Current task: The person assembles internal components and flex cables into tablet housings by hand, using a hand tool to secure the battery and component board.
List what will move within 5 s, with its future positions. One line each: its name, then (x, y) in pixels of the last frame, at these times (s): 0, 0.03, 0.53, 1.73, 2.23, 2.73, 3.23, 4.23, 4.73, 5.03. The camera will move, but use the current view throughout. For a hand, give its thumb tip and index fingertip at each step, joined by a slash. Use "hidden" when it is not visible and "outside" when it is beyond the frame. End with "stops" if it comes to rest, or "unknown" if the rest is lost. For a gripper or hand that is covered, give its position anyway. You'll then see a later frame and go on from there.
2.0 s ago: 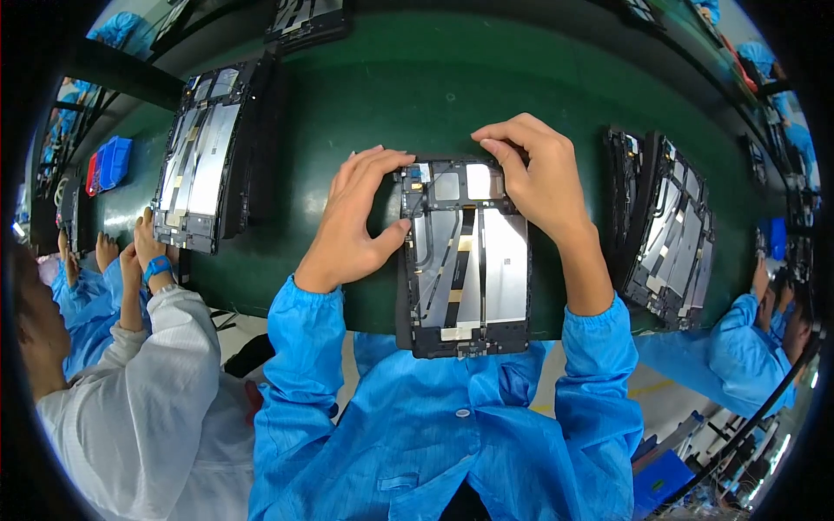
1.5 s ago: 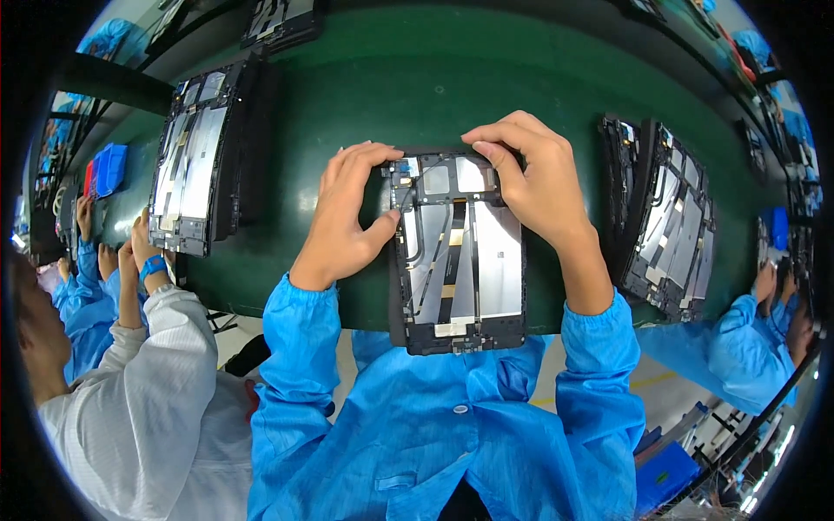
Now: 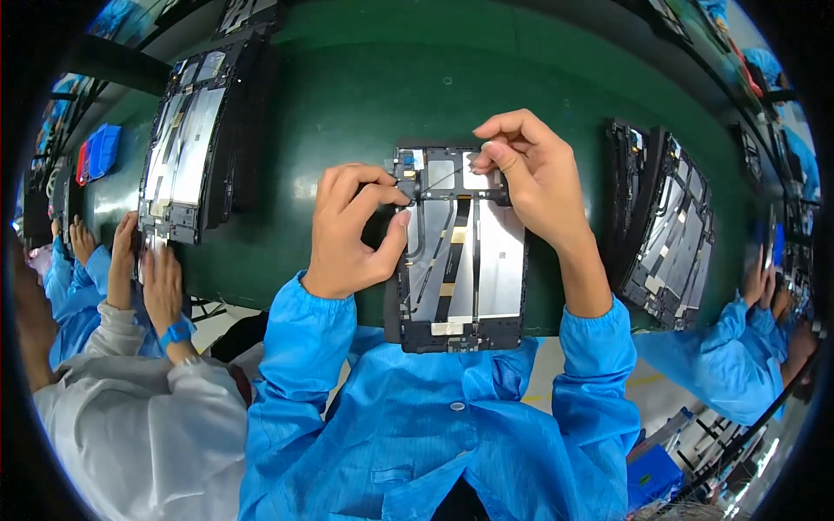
left hand: (395, 218)/(398, 201) (395, 217)/(400, 201) (397, 217)/(399, 202) (395, 222)/(402, 205) (472, 241)/(444, 229) (463, 249)/(449, 226) (448, 249)/(442, 209) (429, 232)/(438, 189) (423, 234)/(439, 208) (442, 226)/(438, 208)
right hand: (490, 145)/(479, 134) (490, 145)/(478, 134) (487, 176)/(479, 165) (489, 169)/(483, 159) (496, 161)/(494, 149) (508, 190)/(513, 176) (506, 193)/(511, 183) (491, 200)/(497, 185) (502, 198)/(508, 182) (505, 200)/(511, 184)

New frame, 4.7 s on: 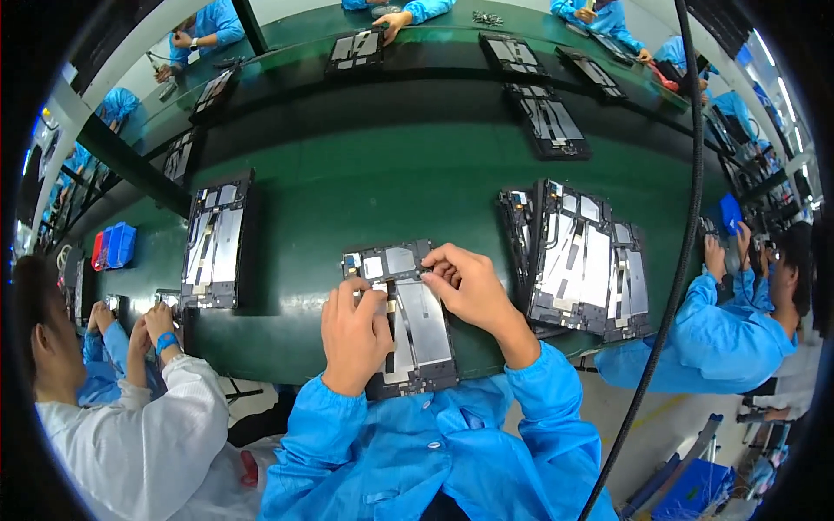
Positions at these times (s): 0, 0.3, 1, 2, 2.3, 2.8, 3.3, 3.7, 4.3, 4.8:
left hand: (373, 315)/(379, 293) (385, 306)/(379, 294) (376, 322)/(370, 296) (399, 321)/(405, 298) (413, 311)/(416, 282) (413, 310)/(418, 283) (414, 310)/(419, 282) (411, 306)/(417, 281) (401, 300)/(415, 285) (396, 306)/(411, 294)
right hand: (425, 277)/(428, 265) (427, 278)/(428, 265) (433, 268)/(434, 257) (433, 270)/(436, 257) (434, 270)/(437, 256) (434, 271)/(438, 257) (429, 268)/(435, 253) (407, 260)/(410, 241) (401, 260)/(411, 248) (427, 261)/(426, 228)

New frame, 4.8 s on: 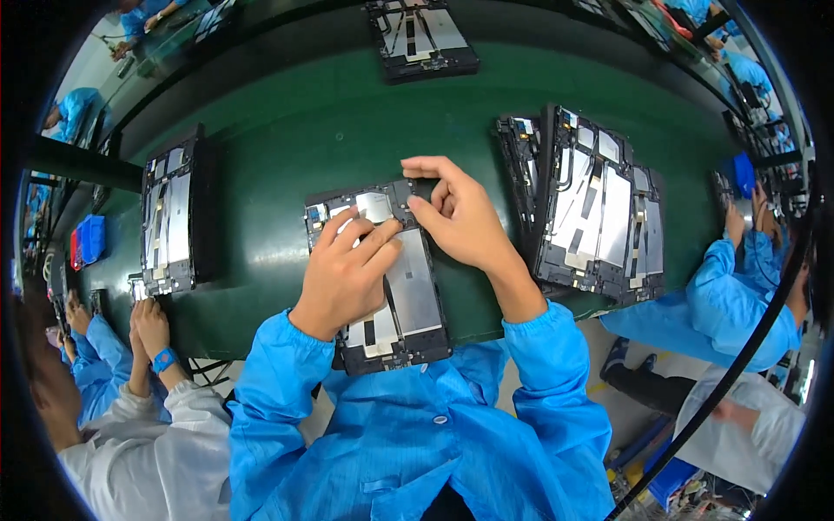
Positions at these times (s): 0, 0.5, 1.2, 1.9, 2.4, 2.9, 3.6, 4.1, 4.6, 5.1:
left hand: (375, 260)/(391, 245) (377, 263)/(393, 249) (380, 334)/(396, 314) (333, 333)/(330, 326) (341, 344)/(341, 331) (346, 338)/(347, 324) (339, 320)/(340, 309) (331, 316)/(337, 300) (335, 320)/(338, 306) (328, 316)/(335, 301)
right hand: (409, 203)/(406, 163) (411, 230)/(402, 184) (418, 231)/(412, 193) (365, 308)/(347, 306) (363, 311)/(356, 301) (355, 299)/(348, 290) (353, 272)/(333, 268) (343, 263)/(332, 260) (339, 262)/(329, 260) (336, 263)/(328, 260)

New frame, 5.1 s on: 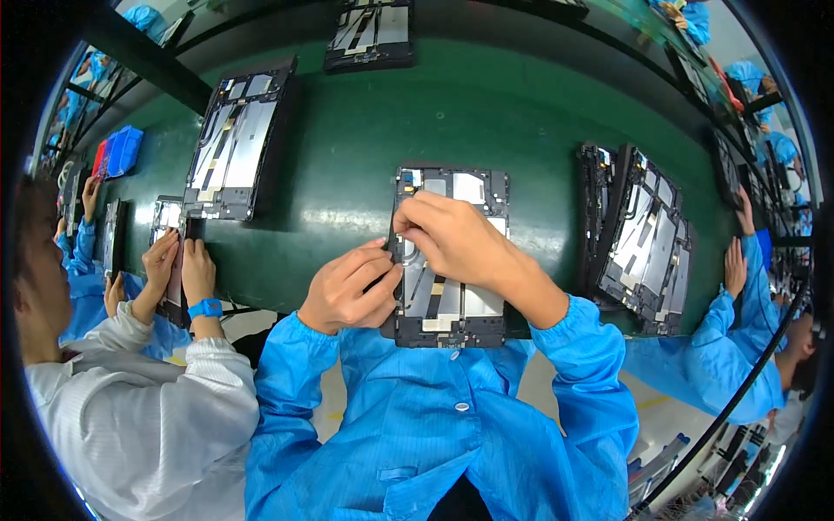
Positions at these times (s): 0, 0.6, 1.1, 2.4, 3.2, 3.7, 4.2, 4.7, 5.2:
open tablet housing on black pad: (450, 255) (451, 256) (452, 255) (451, 258) (450, 257) (450, 256) (449, 257) (435, 236) (456, 225)
open tablet housing on black pad: (371, 30) (371, 30) (371, 30) (371, 30) (371, 30) (371, 30) (371, 30) (248, 44) (239, 62)
left hand: (384, 285)/(398, 271) (386, 280)/(398, 266) (387, 277)/(400, 268) (385, 251)/(397, 238) (387, 231)/(401, 216) (389, 236)/(402, 214) (446, 340)/(418, 253) (455, 334)/(414, 254) (415, 303)/(416, 264)
right hand: (411, 233)/(406, 228) (410, 233)/(405, 228) (409, 234)/(404, 226) (406, 217)/(404, 201) (413, 201)/(407, 179) (405, 196)/(406, 181) (394, 175)/(387, 137) (283, 25)/(300, 9) (244, 36)/(273, 27)

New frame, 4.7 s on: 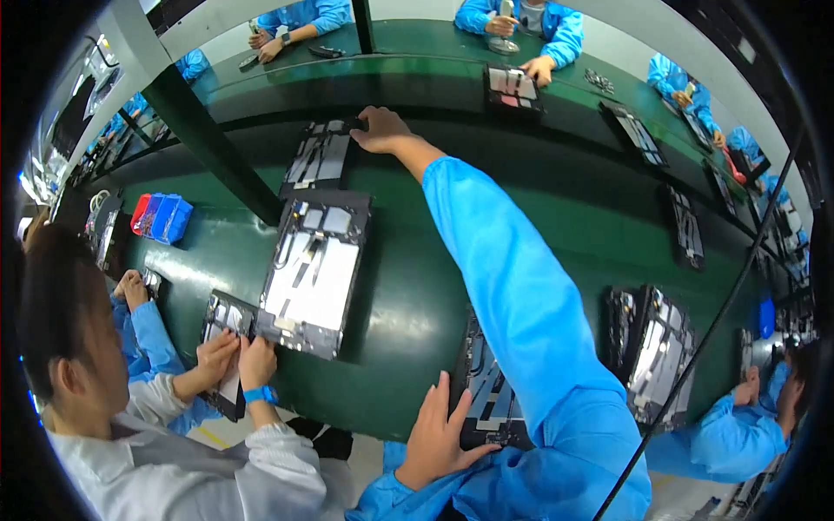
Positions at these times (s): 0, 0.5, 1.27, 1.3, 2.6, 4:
open tablet housing on black pad: (493, 378) (497, 348) (536, 302) (537, 297) (446, 222) (446, 222)
open tablet housing on black pad: (319, 158) (304, 170) (413, 101) (431, 103) (516, 416) (513, 410)
left hand: (497, 447)/(471, 387) (464, 423)/(468, 392) (503, 376)/(468, 318) (501, 365)/(464, 305) (442, 360)/(453, 319) (443, 379)/(458, 329)
right hand: (346, 135)/(361, 118) (305, 134)/(331, 128) (445, 59)/(449, 60) (472, 57)/(473, 60) (512, 329)/(495, 313) (497, 325)/(495, 322)

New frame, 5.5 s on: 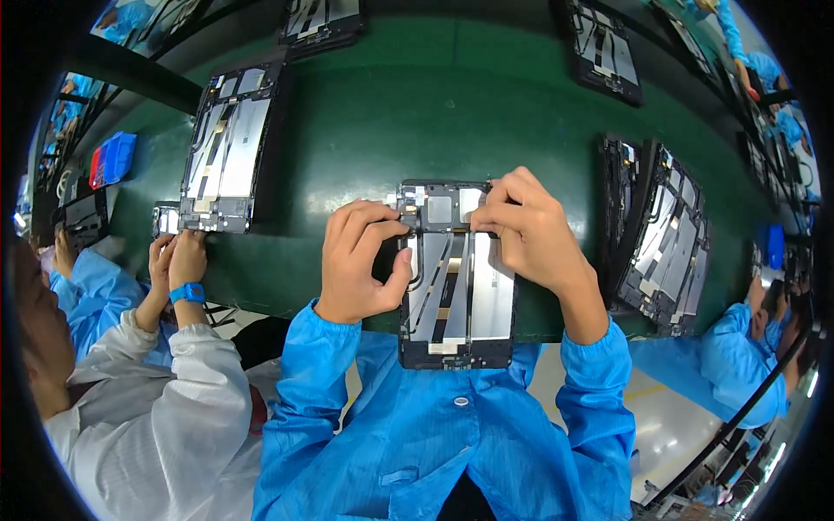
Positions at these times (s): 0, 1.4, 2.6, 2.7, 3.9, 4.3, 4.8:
left hand: (399, 251)/(402, 232) (404, 254)/(407, 238) (440, 270)/(429, 244) (437, 270)/(427, 239) (435, 272)/(422, 265) (435, 273)/(410, 223) (427, 274)/(424, 267)
right hand: (495, 222)/(479, 220) (491, 227)/(475, 226) (502, 221)/(497, 214) (504, 222)/(499, 216) (508, 228)/(505, 221) unknown

